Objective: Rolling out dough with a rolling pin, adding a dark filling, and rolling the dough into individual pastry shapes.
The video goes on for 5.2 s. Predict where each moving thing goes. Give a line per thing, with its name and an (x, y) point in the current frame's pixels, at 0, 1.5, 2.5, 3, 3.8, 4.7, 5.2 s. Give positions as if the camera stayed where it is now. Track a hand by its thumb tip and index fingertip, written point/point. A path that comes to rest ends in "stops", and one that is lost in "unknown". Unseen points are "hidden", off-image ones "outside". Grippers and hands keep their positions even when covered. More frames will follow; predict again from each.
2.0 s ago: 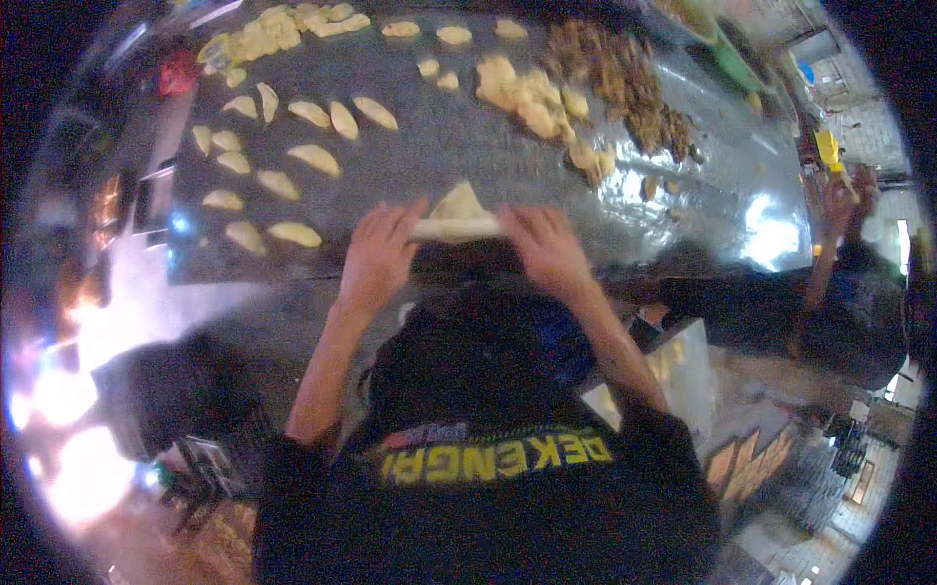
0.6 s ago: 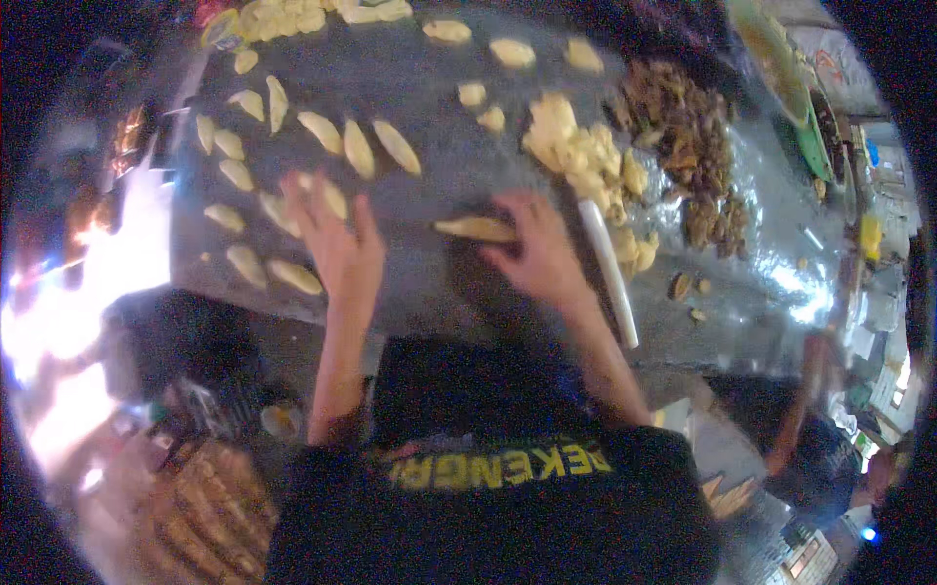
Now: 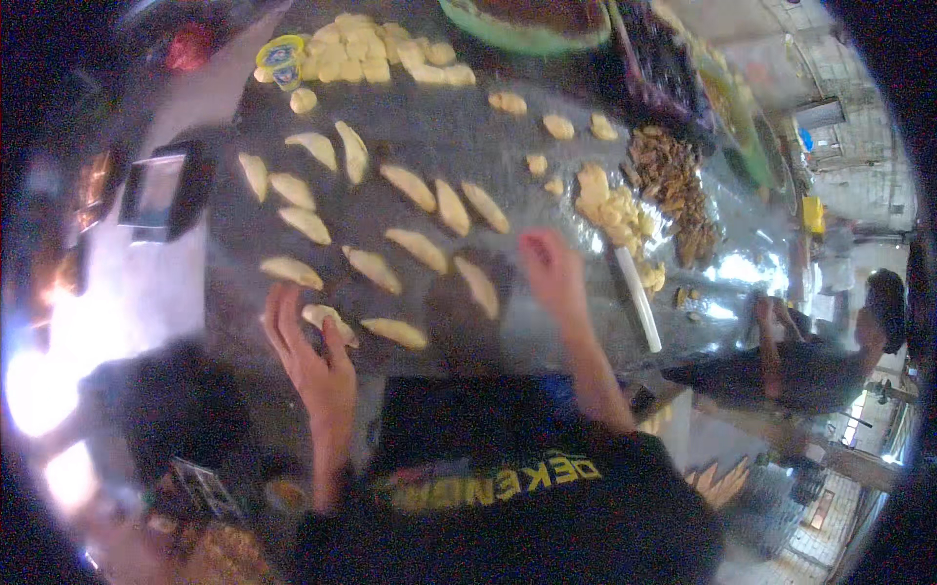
pale pastry dough piece: (558, 127) (453, 340) (403, 319) (389, 298) (551, 411) (525, 325) (572, 465)
small dough scrap: (536, 164) (536, 164) (536, 164) (537, 168) hidden (557, 123) (557, 123)
left hand: (325, 319)/(292, 286) (501, 355)/(501, 311) (403, 334)/(408, 317) (380, 315)/(374, 278) (565, 427)/(562, 404) (531, 346)/(531, 306) (614, 478)/(629, 454)
right hand: (523, 247)/(525, 237) (467, 340)/(453, 316) (413, 328)/(402, 313) (541, 177)/(548, 167) (593, 437)/(586, 424) (548, 343)/(549, 328) (619, 473)/(590, 454)

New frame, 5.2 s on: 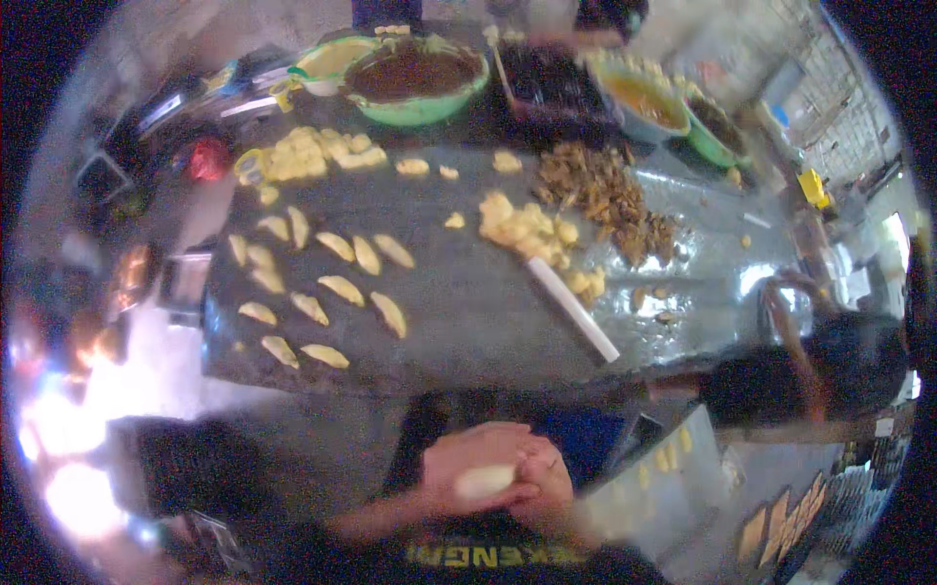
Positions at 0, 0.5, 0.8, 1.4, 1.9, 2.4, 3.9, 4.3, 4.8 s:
pale pastry dough piece: (485, 480) (428, 86) (398, 86) (395, 90) (403, 295) (486, 413) (543, 375) (554, 409) (478, 393)
left hand: (523, 488)/(536, 456) (345, 339)/(333, 302) (288, 330)/(294, 312) (297, 320)/(303, 306) (393, 334)/(403, 320) (477, 396)/(486, 395) (520, 365)/(530, 358) (540, 404)/(548, 393) (476, 397)/(476, 391)
right hand: (509, 472)/(478, 453) (421, 90)/(437, 98) (376, 65)/(407, 83) (377, 75)/(407, 96) (403, 248)/(396, 288) (499, 419)/(484, 411) (572, 395)/(573, 375) (565, 453)/(566, 442) (486, 401)/(491, 378)

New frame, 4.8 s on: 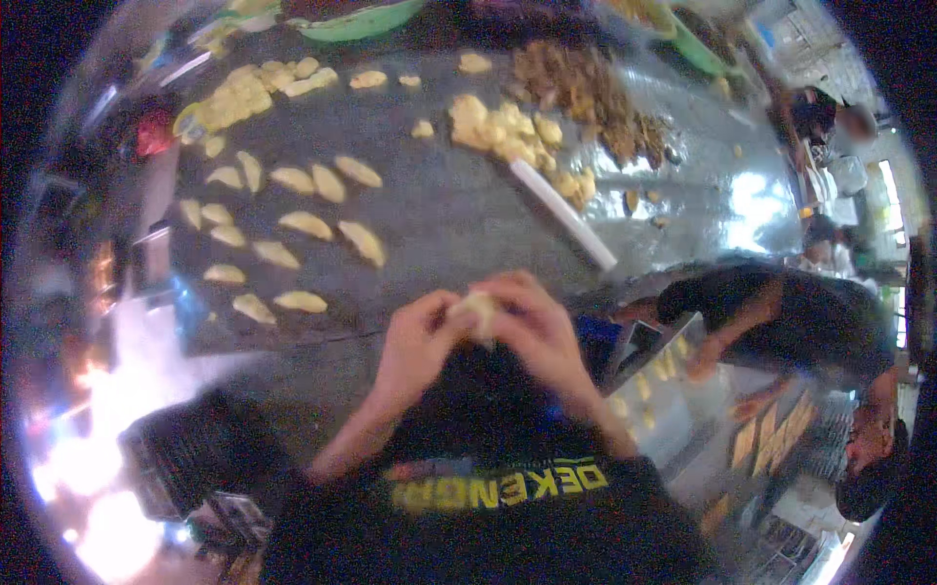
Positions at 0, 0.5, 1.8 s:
pale pastry dough piece: (474, 314) (459, 283) (468, 247)
left hand: (473, 319)/(471, 311) (436, 295)/(441, 283) (433, 265)/(431, 253)
right hand: (484, 323)/(487, 297) (496, 276)/(492, 267) (519, 266)/(520, 233)

